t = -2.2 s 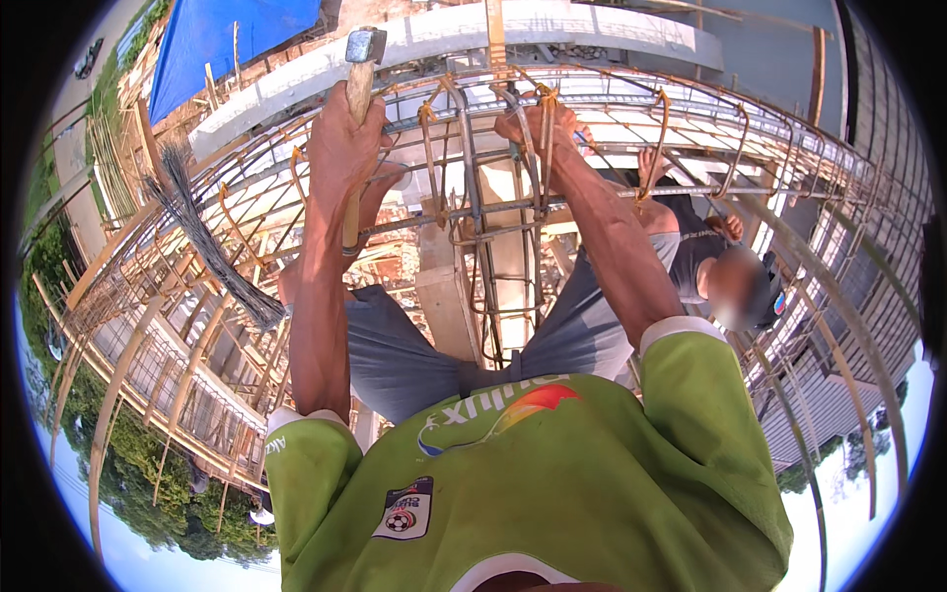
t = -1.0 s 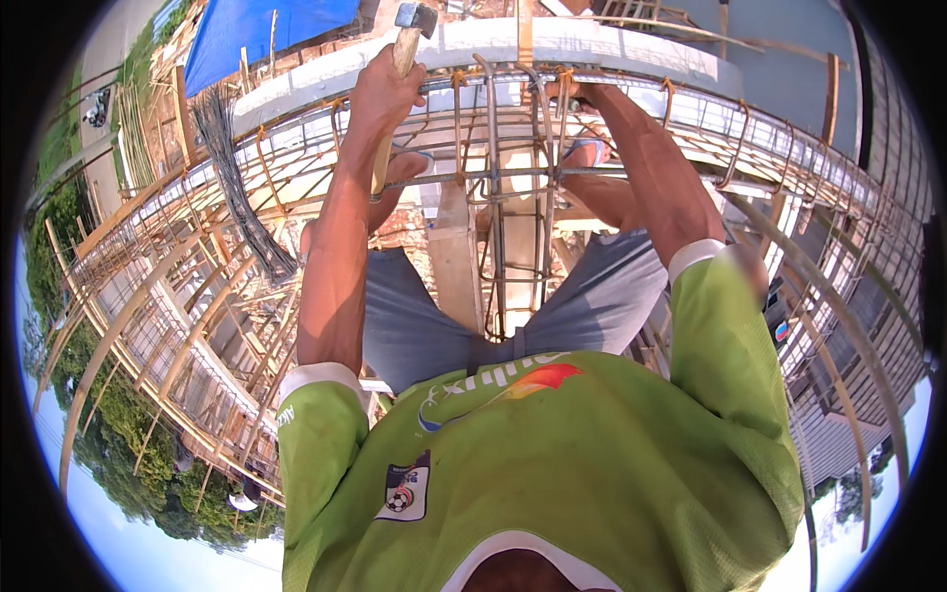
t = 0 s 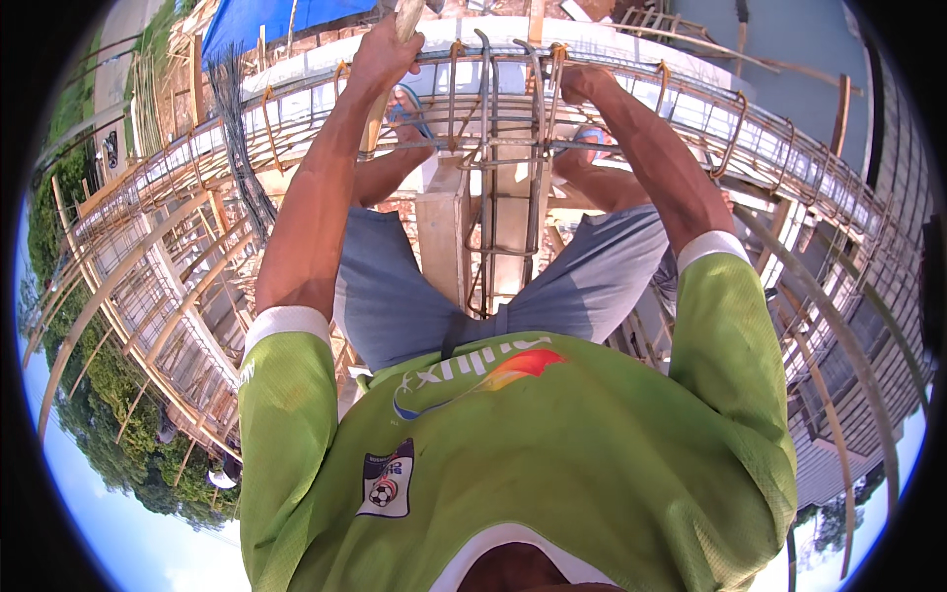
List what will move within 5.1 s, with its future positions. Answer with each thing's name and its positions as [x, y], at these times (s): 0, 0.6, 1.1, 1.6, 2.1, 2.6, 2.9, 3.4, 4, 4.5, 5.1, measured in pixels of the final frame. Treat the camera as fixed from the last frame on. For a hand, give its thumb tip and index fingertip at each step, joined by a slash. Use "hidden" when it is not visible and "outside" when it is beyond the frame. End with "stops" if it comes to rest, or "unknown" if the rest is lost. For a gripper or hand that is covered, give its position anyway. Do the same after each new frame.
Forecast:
wooden-handled hammer: [400, 37] [423, 39] [423, 41] [419, 40] [348, 63] [389, 140] [400, 136] [440, 122] [445, 119] [439, 119] [426, 129]
green-handled steel pincers: [556, 74] [558, 79] [557, 80] [565, 102] [577, 115] [610, 86] [643, 123] [625, 92] [628, 87] [625, 93] [611, 100]
left hand: [419, 38]/[409, 30] [439, 43]/[420, 46] [442, 44]/[419, 50] [442, 46]/[426, 46] [382, 48]/[381, 29] [416, 143]/[415, 122] [418, 142]/[417, 111] [456, 129]/[442, 116] [463, 131]/[444, 120] [457, 132]/[440, 118] [442, 136]/[429, 119]
right hand: [568, 93]/[566, 86] [578, 89]/[570, 81] [574, 87]/[569, 81] [585, 95]/[583, 92] [607, 106]/[612, 112] [648, 103]/[645, 101] [688, 125]/[673, 104] [630, 125]/[635, 115] [634, 128]/[643, 118] [627, 129]/[637, 120] [626, 134]/[636, 123]

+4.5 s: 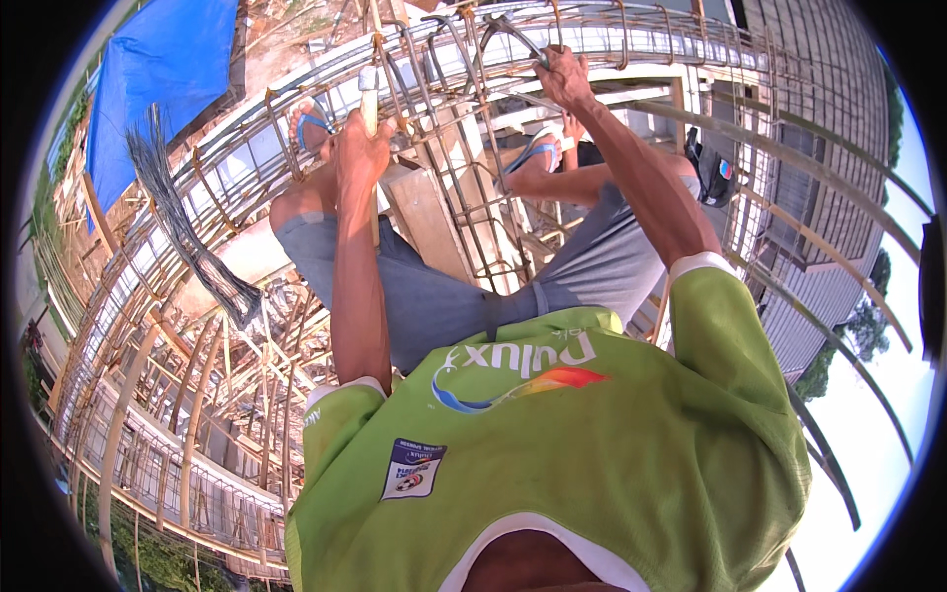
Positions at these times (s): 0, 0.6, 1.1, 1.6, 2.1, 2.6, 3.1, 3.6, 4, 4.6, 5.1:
wooden-handled hammer: [368, 121] [358, 136] [335, 121] [252, 135] [260, 73] outside outside [422, 3] [449, 27] [449, 28] outside
green-handled steel pincers: [518, 40] [512, 48] [533, 6] [278, 86] [271, 16] [282, 73] [307, 59] [309, 63] [306, 64] [302, 63] [297, 62]
left hand: [391, 125]/[367, 122] [377, 136]/[357, 127] [379, 127]/[368, 98] [271, 111]/[259, 82] [248, 51]/[269, 25] [290, 74]/[287, 44] [343, 70]/[318, 58] stops
right hand: [532, 68]/[536, 59] [537, 70]/[539, 59] [551, 58]/[523, 48] [368, 145]/[366, 40] [372, 147]/[355, 105] outside outside outside/[436, 3] [459, 26]/[455, 31] [459, 18]/[461, 19] outside

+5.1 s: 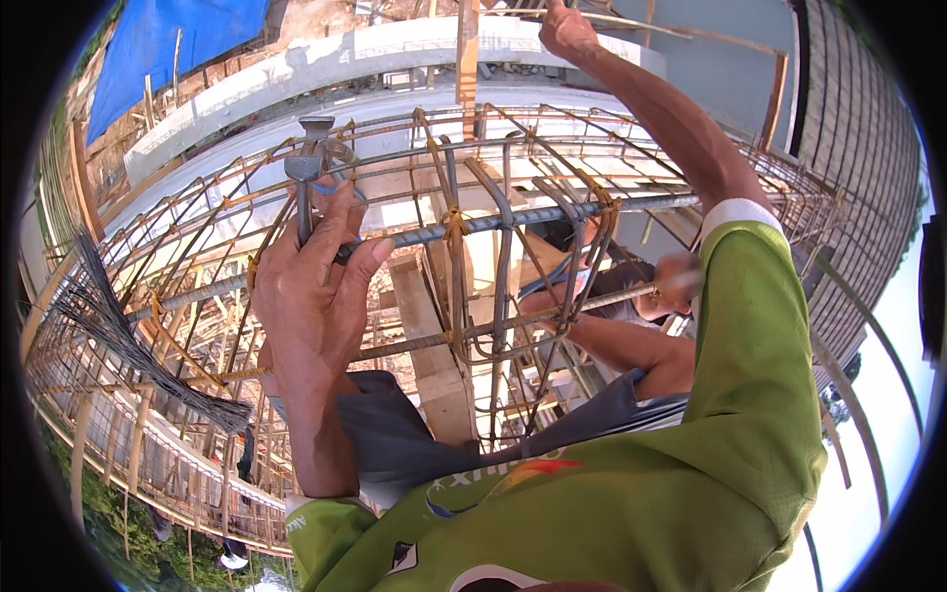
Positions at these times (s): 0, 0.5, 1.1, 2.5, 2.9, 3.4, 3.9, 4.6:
wooden-handled hammer: [555, 4] hidden hidden [794, 298] [559, 389] [390, 573] [498, 556] [518, 469]
green-handled steel pincers: [309, 200] [305, 199] [305, 198] [325, 174] [285, 308] [412, 582] [569, 420] [652, 419]
left hand: [388, 244]/[347, 190] [385, 245]/[348, 190] [388, 250]/[347, 194] [374, 185]/[351, 149] [315, 300]/[308, 226] outside/[424, 550] [498, 569]/[483, 556] [524, 453]/[539, 459]
right hand: [547, 41]/[545, 33] [519, 12]/[518, 8] [483, 28]/[488, 35] [697, 333]/[704, 317] [537, 447]/[545, 421] [478, 545]/[491, 535] [570, 434]/[605, 392] [643, 464]/[624, 435]

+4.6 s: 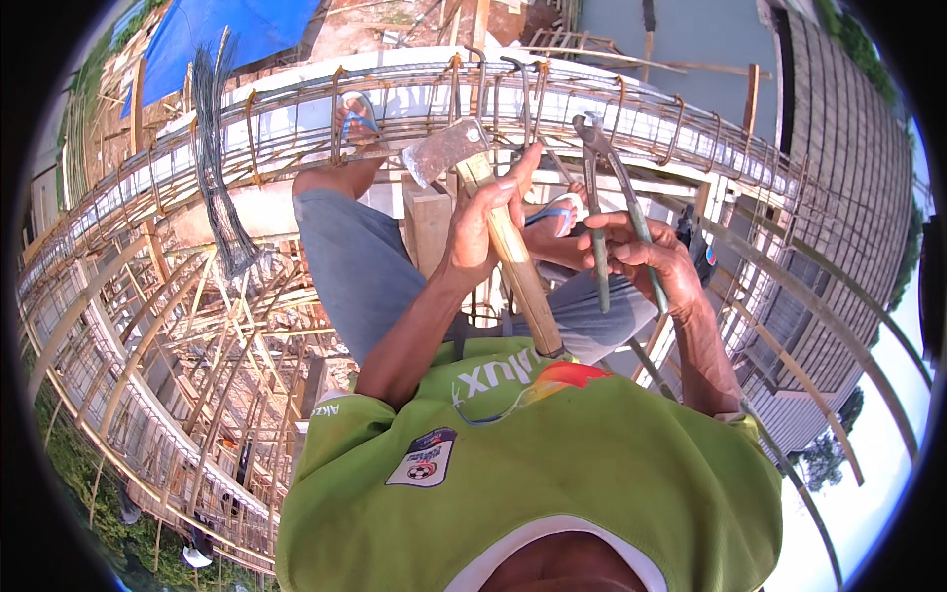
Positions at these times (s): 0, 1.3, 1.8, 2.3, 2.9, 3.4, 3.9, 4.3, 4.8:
wooden-handled hammer: [493, 215] [391, 168] [407, 155] [399, 96] [419, 84] [421, 80] [426, 78] [425, 82] [426, 86]
green-handled steel pincers: [610, 192] [522, 103] [516, 102] [521, 115] [523, 105] [527, 103] [523, 119] [521, 125] [528, 129]
left hand: [497, 179]/[511, 207] [413, 149]/[422, 131] [433, 147]/[438, 132] [430, 87]/[420, 67] [440, 73]/[425, 80] [438, 76]/[432, 73] [444, 72]/[434, 78] [440, 79]/[433, 76] [440, 80]/[433, 81]
right hand: [617, 250]/[593, 227] [542, 131]/[547, 127] [523, 123]/[531, 120] [515, 127]/[526, 126] [543, 128]/[538, 124] [546, 129]/[539, 128] [545, 139]/[545, 139] [523, 134]/[531, 137] [542, 144]/[542, 140]

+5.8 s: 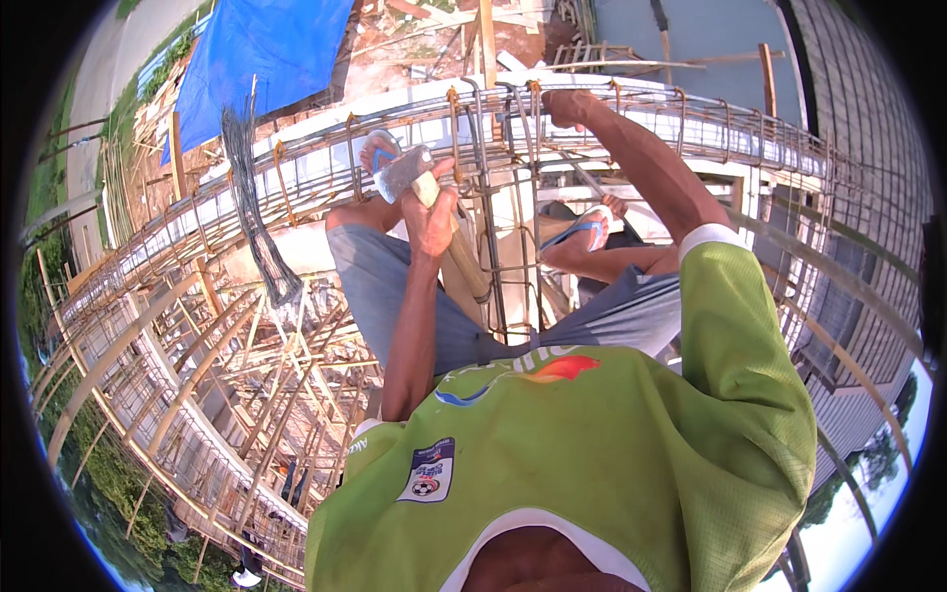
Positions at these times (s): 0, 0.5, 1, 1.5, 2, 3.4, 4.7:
wooden-handled hammer: [432, 207] [464, 218] [471, 206] [478, 206] [473, 208] [470, 230] [412, 119]
green-handled steel pincers: [539, 111] [560, 135] [576, 114] [635, 119] [715, 194] [606, 129] [565, 91]
left hand: [448, 190]/[449, 165] [480, 199]/[477, 194] [483, 195]/[471, 183] [486, 190]/[464, 161] [486, 190]/[465, 162] [482, 218]/[464, 192] [432, 104]/[421, 118]
right hand: [557, 119]/[553, 117] [595, 147]/[594, 142] [605, 137]/[601, 130] [651, 179]/[649, 160] [684, 250]/[714, 136] [610, 146]/[613, 145] [555, 121]/[558, 116]

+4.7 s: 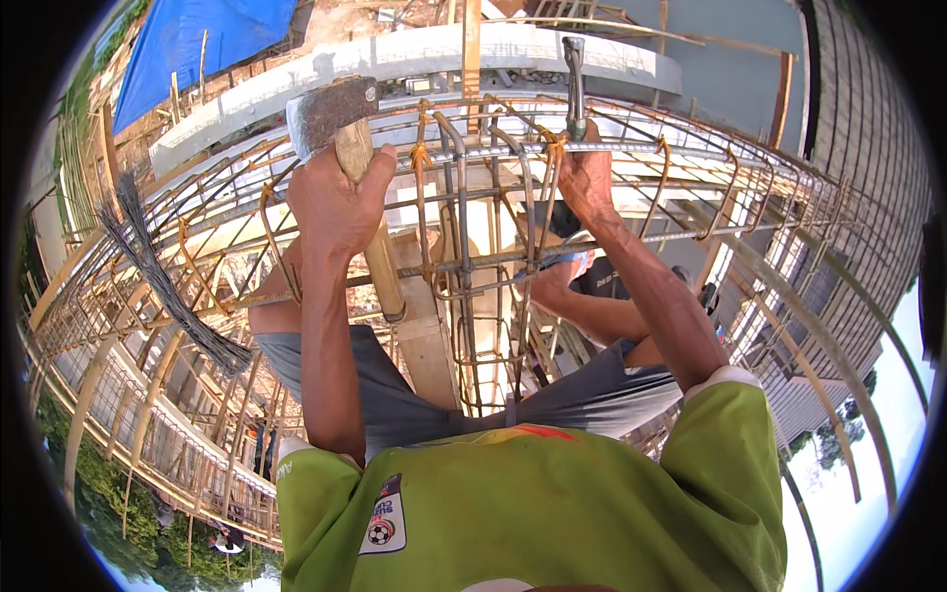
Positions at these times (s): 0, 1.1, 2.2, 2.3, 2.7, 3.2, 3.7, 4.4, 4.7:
wooden-handled hammer: [358, 178] [373, 163] [375, 157] [375, 161] [377, 156] [294, 241] [313, 211] [332, 170] [332, 193]
green-handled steel pincers: [576, 111] [546, 144] [547, 146] [547, 147] [584, 190] [692, 171] [669, 155] [680, 200] [680, 205]
left hand: [387, 157]/[372, 170] [387, 141]/[364, 159] [395, 146]/[373, 152] [395, 147]/[376, 150] [401, 124]/[383, 126] [290, 206]/[292, 181] [333, 212]/[300, 210] [353, 190]/[303, 161] [356, 224]/[306, 194]
right hand: [557, 151]/[560, 143] [533, 165]/[535, 168] [527, 154]/[535, 170] [533, 155]/[533, 169] [567, 189]/[556, 197] [659, 192]/[683, 200] [636, 186]/[684, 174] [621, 245]/[653, 220] [608, 238]/[631, 207]

